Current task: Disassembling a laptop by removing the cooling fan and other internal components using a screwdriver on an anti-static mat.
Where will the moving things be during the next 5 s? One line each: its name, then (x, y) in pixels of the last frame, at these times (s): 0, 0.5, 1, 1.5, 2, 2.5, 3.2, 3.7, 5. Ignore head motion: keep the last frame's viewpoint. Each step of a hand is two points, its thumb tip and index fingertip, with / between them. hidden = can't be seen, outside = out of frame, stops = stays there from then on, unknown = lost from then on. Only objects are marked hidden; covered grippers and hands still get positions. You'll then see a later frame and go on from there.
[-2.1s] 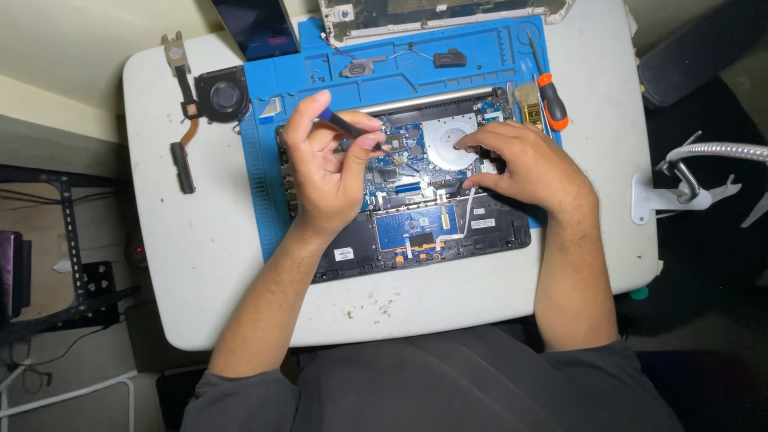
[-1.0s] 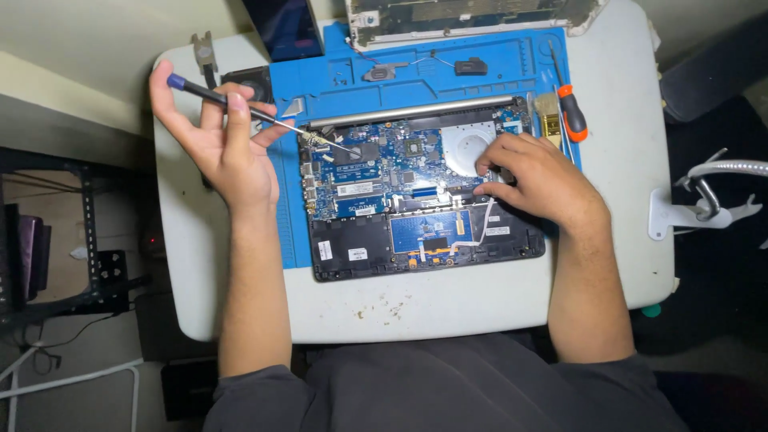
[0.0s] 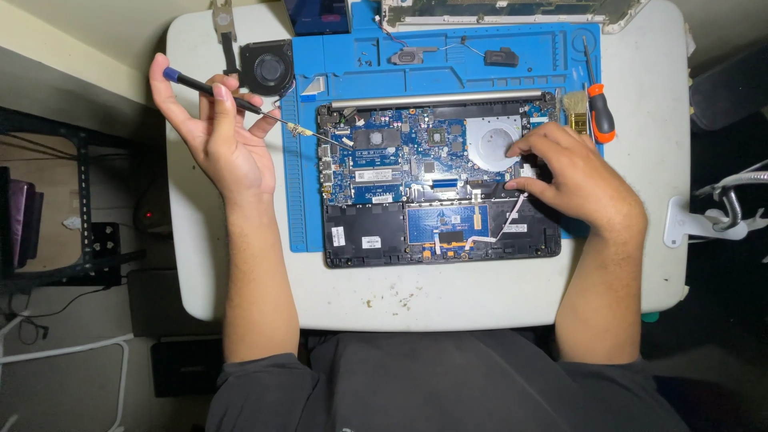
black precision screwdriver with blue cap: (258, 110) (250, 111) (246, 112) (275, 106) (568, 116) (582, 114) hidden hidden hidden
left hand: (220, 86)/(161, 65) (213, 86)/(151, 66) (211, 87)/(147, 63) (253, 84)/(174, 59) (566, 115)/(577, 56) (584, 117)/(603, 67) (617, 151)/(666, 127) (610, 150)/(648, 117) (604, 161)/(674, 141)
right hand: (509, 189)/(508, 157) (522, 189)/(526, 160) (525, 189)/(529, 165) (539, 189)/(542, 165) (542, 192)/(542, 168) (542, 191)/(540, 169) (542, 187)/(551, 155) (540, 188)/(550, 164) (566, 161)/(559, 163)

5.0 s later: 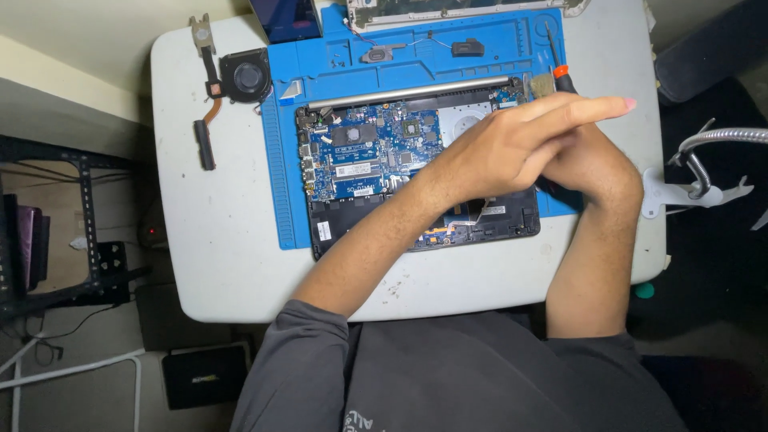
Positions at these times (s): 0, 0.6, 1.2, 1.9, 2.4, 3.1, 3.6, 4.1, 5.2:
black precision screwdriver with blue cap: hidden hidden hidden (487, 67) (470, 61) (488, 67) (325, 49) (278, 116) (267, 123)
left hand: (564, 137)/(620, 111) (552, 128)/(615, 102) (553, 126)/(605, 95) (493, 43)/outside (462, 26)/outside (496, 45)/outside (292, 6)/outside (243, 89)/(202, 74) (229, 95)/(192, 79)
right hand: (537, 143)/(531, 146) (528, 151)/(531, 145) (524, 157)/(530, 151) (511, 167)/(518, 154) (523, 133)/(525, 132) (506, 115)/(519, 112) (499, 173)/(496, 144) (510, 171)/(510, 154) (500, 178)/(502, 151)

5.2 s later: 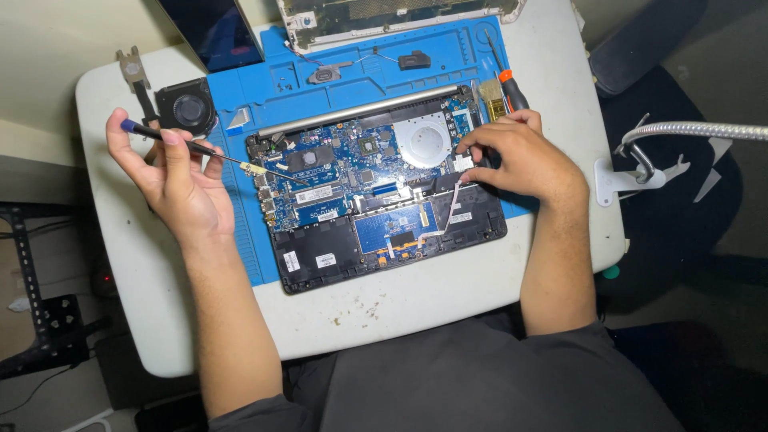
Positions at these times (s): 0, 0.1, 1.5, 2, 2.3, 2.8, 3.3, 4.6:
black precision screwdriver with blue cap: (214, 154) (211, 153) (172, 148) (172, 149) (173, 149) (179, 148) (198, 148) (458, 58)
small wireless card with white label: (463, 162) (464, 162) (274, 112) (262, 112) (265, 112) (265, 112) (273, 114) (273, 114)
left hand: (166, 129)/(122, 116) (163, 130)/(118, 117) (104, 141)/(79, 136) (109, 139)/(84, 128) (109, 139)/(84, 128) (119, 138)/(92, 127) (136, 134)/(101, 126) (462, 48)/outside
right hand: (462, 183)/(460, 156) (461, 178)/(460, 158) (277, 117)/(274, 104) (277, 122)/(262, 121) (291, 115)/(267, 115) (295, 123)/(274, 115) (429, 112)/(432, 99) (475, 150)/(479, 119)

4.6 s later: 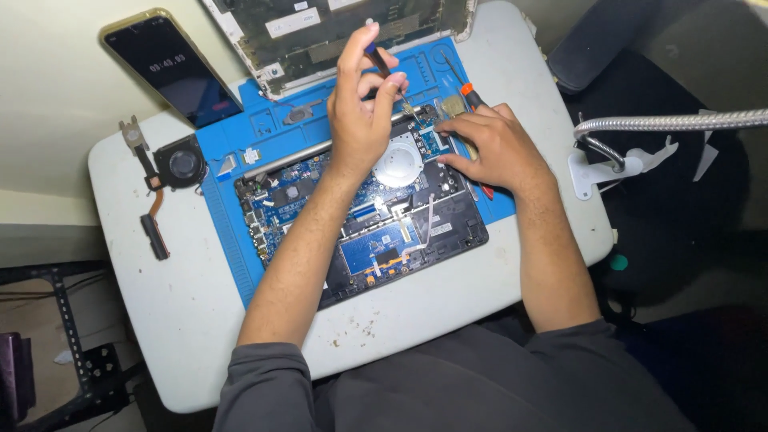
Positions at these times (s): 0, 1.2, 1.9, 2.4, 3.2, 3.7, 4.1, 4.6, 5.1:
black precision screwdriver with blue cap: (394, 84) (429, 77) (425, 66) (414, 64) (421, 67) (426, 69) (408, 77) (386, 86) (366, 95)
left hand: (397, 74)/(374, 30) (451, 77)/(447, 31) (432, 74)/(433, 23) (432, 70)/(423, 21) (430, 74)/(432, 24) (429, 74)/(439, 26) (443, 84)/(451, 38) (455, 82)/(455, 44) (370, 73)/(309, 34)
right hand: (439, 162)/(438, 132) (449, 131)/(449, 114) (434, 150)/(441, 118) (436, 150)/(439, 113) (435, 150)/(441, 116) (434, 150)/(450, 115) (432, 149)/(446, 114) (430, 147)/(442, 109) (420, 150)/(424, 130)

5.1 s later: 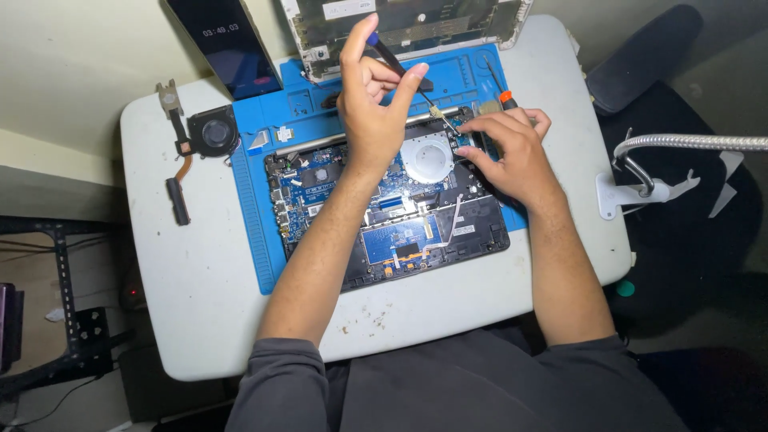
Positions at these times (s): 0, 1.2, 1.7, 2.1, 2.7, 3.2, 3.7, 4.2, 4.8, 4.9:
black precision screwdriver with blue cap: (418, 89) (428, 102) (459, 66) (467, 66) (497, 69) (506, 64) (506, 57) (504, 60) (502, 64) (505, 57)
left hand: (423, 68)/(373, 22) (441, 90)/(394, 44) (459, 60)/(454, 14) (469, 63)/(466, 14) (492, 72)/(522, 35) (528, 72)/(539, 25) (526, 66)/(536, 15) (527, 73)/(532, 21) (513, 71)/(531, 22) (496, 70)/(534, 25)
right hand: (457, 151)/(462, 132) (455, 137)/(471, 131) (500, 125)/(476, 112) (498, 130)/(472, 117) (500, 128)/(476, 118) (506, 123)/(486, 115) (467, 138)/(482, 113) (468, 137)/(485, 109) (466, 140)/(480, 114) (465, 140)/(476, 116)

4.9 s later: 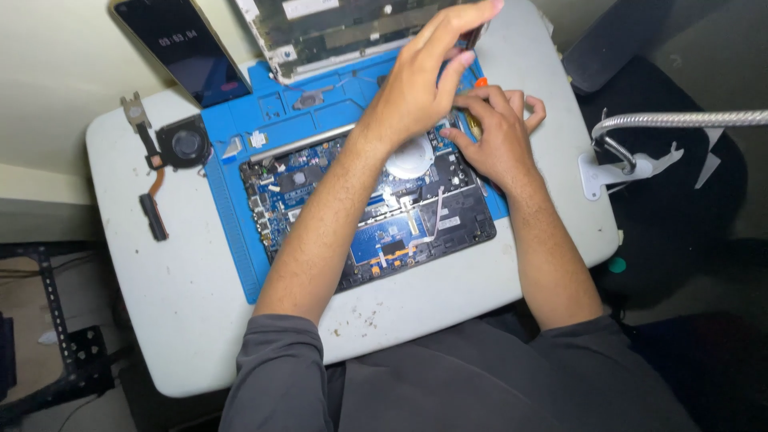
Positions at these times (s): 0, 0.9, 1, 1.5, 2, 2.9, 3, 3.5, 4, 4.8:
black precision screwdriver with blue cap: (469, 43) (469, 43) (469, 43) (468, 42) (452, 46) (422, 52) (403, 54) (355, 81) (368, 70) (421, 53)
right hand: (440, 131)/(449, 105) (439, 128)/(450, 111) (440, 128)/(450, 112) (440, 129)/(451, 105) (441, 127)/(449, 101) (442, 128)/(452, 100) (441, 126)/(452, 99) (428, 127)/(433, 119) (461, 100)/(461, 102) (453, 110)/(462, 108)

